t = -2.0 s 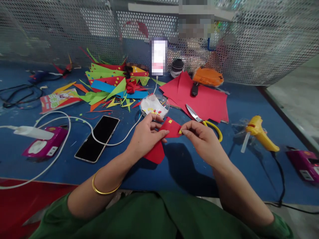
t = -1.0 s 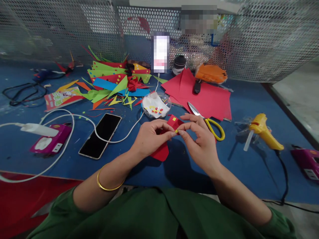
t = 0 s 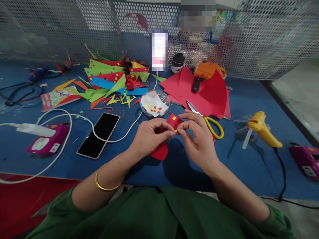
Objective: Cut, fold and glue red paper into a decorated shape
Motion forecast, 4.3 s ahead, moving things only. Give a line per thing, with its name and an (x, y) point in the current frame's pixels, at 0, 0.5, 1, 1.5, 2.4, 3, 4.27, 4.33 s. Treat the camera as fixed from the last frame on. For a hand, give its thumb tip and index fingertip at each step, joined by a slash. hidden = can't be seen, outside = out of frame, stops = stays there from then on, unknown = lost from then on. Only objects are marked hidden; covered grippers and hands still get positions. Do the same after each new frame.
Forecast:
small yellow paper diamond: (176, 131) (177, 127) (177, 127) (177, 127) (170, 125) (169, 126) (172, 123) (171, 121)
left hand: (176, 132)/(173, 133) (176, 130)/(174, 124) (177, 130)/(176, 130) (178, 130)/(175, 133) (171, 123)/(168, 128) (173, 128)/(170, 128) stops
right hand: (182, 128)/(179, 131) (182, 126)/(181, 128) (182, 125)/(180, 127) (181, 127)/(180, 129) (178, 128)/(182, 117) (178, 129)/(181, 118) (182, 125)/(185, 115) (185, 124)/(189, 113)

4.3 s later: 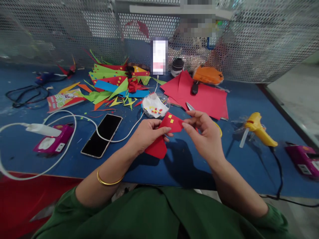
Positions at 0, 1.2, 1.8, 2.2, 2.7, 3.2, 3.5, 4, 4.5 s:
red paper wing-shaped cutout: (165, 125) (162, 122) stops
yellow hot glue gun: (258, 129) hidden (200, 142) (197, 143) stops
small yellow paper diamond: (172, 121) (168, 117) stops
left hand: (172, 128)/(171, 129) (170, 126)/(168, 127) (167, 121)/(167, 123) (167, 123)/(168, 124) stops

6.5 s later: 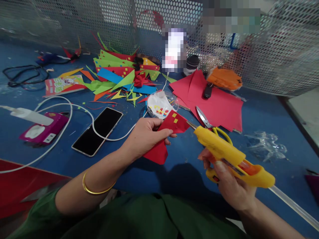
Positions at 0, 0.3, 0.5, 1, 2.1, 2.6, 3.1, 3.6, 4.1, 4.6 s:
red paper wing-shaped cutout: (167, 125) (167, 125) (169, 126) (169, 138) (161, 137) (160, 137) (161, 137) (161, 138) (160, 136) (160, 133)
yellow hot glue gun: hidden hidden (236, 129) (270, 136) (267, 135) (275, 142) stops
small yellow paper diamond: (175, 121) (175, 120) (177, 122) (177, 137) (169, 135) (169, 135) (168, 135) (169, 137) (168, 135) (169, 131)
left hand: (173, 131)/(174, 133) (174, 131)/(175, 132) (175, 132)/(175, 134) (176, 145)/(173, 148) (168, 145)/(166, 145) (166, 144)/(164, 145) (164, 143)/(164, 146) (163, 146)/(164, 148) (164, 143)/(164, 145) (167, 139)/(166, 141)

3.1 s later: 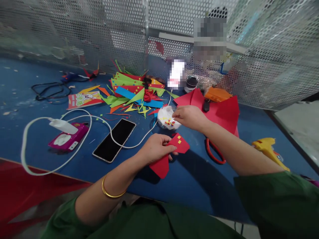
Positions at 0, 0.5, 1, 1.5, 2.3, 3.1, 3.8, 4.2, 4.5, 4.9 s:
red paper wing-shaped cutout: (173, 143) (174, 144) (172, 143) (173, 140) (187, 136) (182, 143) (181, 144) (181, 144) (181, 142) (185, 144)
small yellow paper diamond: (179, 141) (181, 143) (180, 141) (180, 138) (193, 136) (190, 138) (190, 136) (190, 136) (189, 134) (191, 138)
left hand: (177, 149)/(177, 150) (176, 151)/(177, 153) (176, 148)/(176, 150) (180, 145)/(178, 146) (191, 148)/(189, 147) (191, 149)/(189, 149) (191, 148)/(189, 149) (191, 148)/(189, 149) (188, 147)/(189, 147) (193, 149)/(184, 145)
right hand: (176, 117)/(174, 119) (171, 117)/(172, 120) (173, 112)/(172, 115) (194, 142)/(194, 144) (201, 142)/(198, 146) (197, 147)/(193, 148) (198, 146)/(194, 146) (197, 147)/(195, 149) (200, 143)/(199, 146) (199, 143)/(198, 145)

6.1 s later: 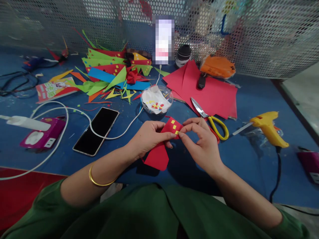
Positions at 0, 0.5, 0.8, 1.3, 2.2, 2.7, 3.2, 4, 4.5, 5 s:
red paper wing-shaped cutout: (166, 129) (166, 129) (167, 129) (166, 128) (163, 130) (163, 130) (164, 137) (163, 129) (163, 129) (168, 129)
small yellow paper diamond: (174, 127) (174, 126) (175, 127) (174, 126) (170, 130) (170, 130) (170, 130) (170, 129) (170, 129) (181, 119)
small yellow paper diamond: (176, 133) (176, 132) (177, 133) (176, 132) hidden hidden (174, 134) hidden hidden (183, 126)
left hand: (178, 135)/(177, 134) (176, 133)/(176, 133) (177, 133)/(177, 133) (176, 133)/(176, 133) (179, 134)/(177, 134) (179, 134)/(176, 134) (178, 129)/(175, 132) (179, 136)/(177, 134) (179, 135)/(176, 134) (174, 123)/(167, 130)
right hand: (182, 132)/(181, 135) (186, 128)/(188, 124) (179, 132)/(184, 119) (181, 130)/(184, 121) (179, 135)/(181, 122) (179, 135)/(181, 123) (180, 134)/(182, 122) (180, 135)/(181, 123) (179, 134)/(181, 123) (190, 127)/(193, 116)

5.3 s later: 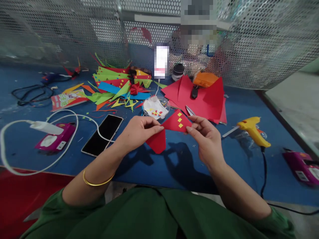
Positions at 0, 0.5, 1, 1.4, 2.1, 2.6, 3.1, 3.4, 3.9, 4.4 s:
red paper wing-shaped cutout: (165, 125) (170, 138) (184, 125) (181, 121) (172, 130) (170, 130) (170, 130) (170, 133) stops
small yellow paper diamond: (180, 119) (189, 128) (199, 136) (196, 137) (184, 143) (180, 144) stops
small yellow paper diamond: (180, 125) (187, 132) (194, 138) (190, 139) (179, 145) (175, 144) (177, 145) stops
left hand: (164, 128)/(160, 133) (170, 135)/(163, 143) (135, 105)/(134, 100) (167, 123)/(163, 118) (161, 125)/(155, 110) (159, 123)/(159, 122) (157, 127)/(155, 120) (159, 128)/(160, 123) (159, 128)/(162, 125) (158, 127)/(162, 125)
right hand: (190, 125)/(191, 118) (182, 132)/(173, 128) (199, 127)/(197, 119) (197, 128)/(196, 121) (185, 134)/(184, 128) (181, 135)/(181, 128) (182, 134)/(181, 128) (183, 134)/(182, 128) (247, 136)/(254, 137) (247, 134)/(255, 131)

